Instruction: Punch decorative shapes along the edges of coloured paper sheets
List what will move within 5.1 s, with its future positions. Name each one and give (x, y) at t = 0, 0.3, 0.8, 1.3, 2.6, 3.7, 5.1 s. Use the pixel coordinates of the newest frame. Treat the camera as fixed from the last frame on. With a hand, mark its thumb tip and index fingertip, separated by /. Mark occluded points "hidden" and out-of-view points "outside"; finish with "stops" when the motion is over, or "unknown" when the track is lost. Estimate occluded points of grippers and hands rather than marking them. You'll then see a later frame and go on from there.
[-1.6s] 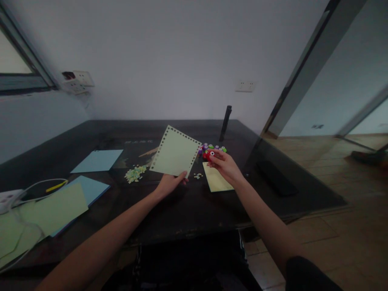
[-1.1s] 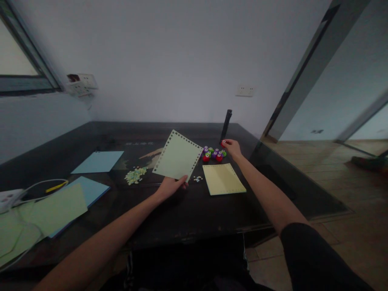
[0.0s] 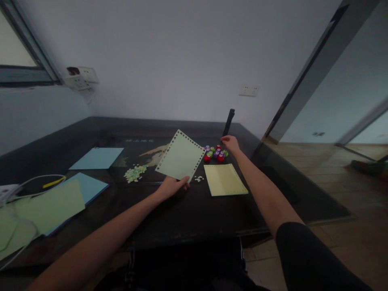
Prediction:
light green sheet with punched edges: (181, 157) (178, 154) (185, 158) (186, 157) (192, 155) (190, 155) (192, 173)
left hand: (189, 177)/(188, 184) (189, 175)/(190, 181) (194, 181)/(194, 187) (193, 177)/(194, 178) (195, 179)/(191, 180) (194, 178)/(194, 177) (187, 176)/(185, 180)
right hand: (223, 142)/(220, 140) (206, 163)/(205, 162) (197, 177)/(200, 178) (197, 181)/(196, 178) (197, 180)/(195, 181) stops

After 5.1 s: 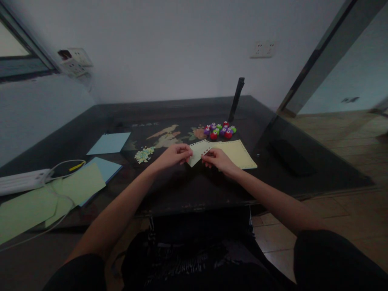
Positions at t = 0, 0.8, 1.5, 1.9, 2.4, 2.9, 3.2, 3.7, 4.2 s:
light green sheet with punched edges: (198, 151) (199, 142) (220, 137) (243, 136) (248, 149) (232, 153) (227, 149) (228, 147) (234, 154)
left hand: (192, 154)/(191, 158) (198, 159)/(197, 162) (197, 157)/(196, 160) (203, 155)/(204, 156) (200, 152)/(201, 151) (204, 145)/(207, 157) (206, 149)/(204, 150) (210, 149)/(205, 144) (219, 154)/(217, 151)
right hand: (200, 158)/(202, 159) (198, 160)/(201, 160) (213, 143)/(213, 142) (235, 146)/(235, 146) (233, 154)/(233, 155) (224, 161)/(224, 161) (222, 167)/(223, 170) (243, 155)/(246, 147) (248, 159)/(248, 151)

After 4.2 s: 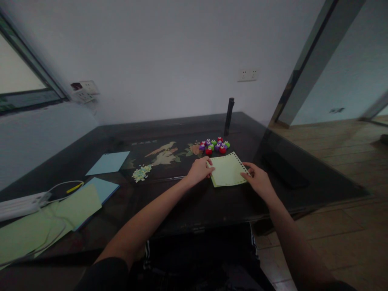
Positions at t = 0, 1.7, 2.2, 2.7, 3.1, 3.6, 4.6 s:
left hand: (214, 169)/(212, 167) (219, 191)/(221, 181) (229, 188)/(231, 180) (227, 187)/(229, 180) (227, 187)/(229, 181) (227, 182)/(226, 175) (195, 212)/(190, 214)

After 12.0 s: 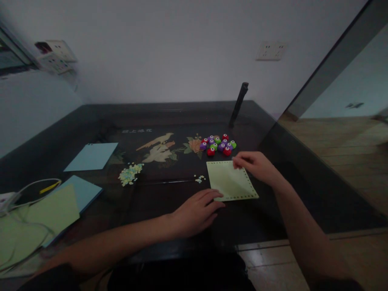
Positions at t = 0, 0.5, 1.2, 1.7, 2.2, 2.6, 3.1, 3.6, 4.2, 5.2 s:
light green sheet with punched edges: (230, 180) (230, 180) (232, 178) (232, 175) (202, 147) (200, 154) (201, 155) (202, 157) (169, 167) (170, 184)
stack of pale yellow paper: hidden hidden hidden hidden (203, 146) (201, 153) (202, 155) (203, 156) hidden hidden
left hand: (216, 215)/(226, 207) (223, 225)/(231, 205) (223, 224)/(230, 205) (219, 209)/(229, 199) (189, 144)/(187, 138) (187, 152)/(184, 148) (187, 154)/(186, 149) (188, 158)/(189, 152) (158, 166)/(159, 156) (160, 183)/(157, 169)
right hand: (234, 163)/(236, 171) (230, 162)/(232, 161) (234, 159)/(236, 157) (236, 168)/(232, 164) (210, 148)/(211, 146) (207, 160)/(206, 153) (208, 162)/(207, 157) (210, 162)/(208, 157) (203, 169)/(201, 168) (202, 172)/(200, 172)

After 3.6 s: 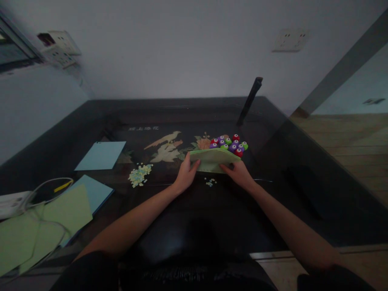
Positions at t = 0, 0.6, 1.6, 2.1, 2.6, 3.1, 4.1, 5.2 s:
light green sheet with punched edges: (213, 160) (180, 172) (181, 188) stops
bunch of colourful craft punches: (229, 145) (229, 145) (229, 145) (229, 145) (229, 145) (231, 147) (188, 150) (171, 141)
red craft punch: hidden hidden hidden hidden hidden hidden (193, 158) (200, 148)
left hand: (199, 160)/(199, 154) (169, 169)/(168, 158) (170, 185)/(166, 171) (164, 185)/(161, 170) (171, 175)/(173, 166) (231, 147)/(232, 138) (184, 152)/(188, 142) (206, 155)/(206, 137)
right hand: (221, 165)/(218, 159) (215, 173)/(212, 172) (213, 176)/(211, 175) (220, 175)/(218, 174) (232, 160)/(229, 159) (236, 140)/(230, 136) (189, 144)/(186, 144) (204, 146)/(206, 139)

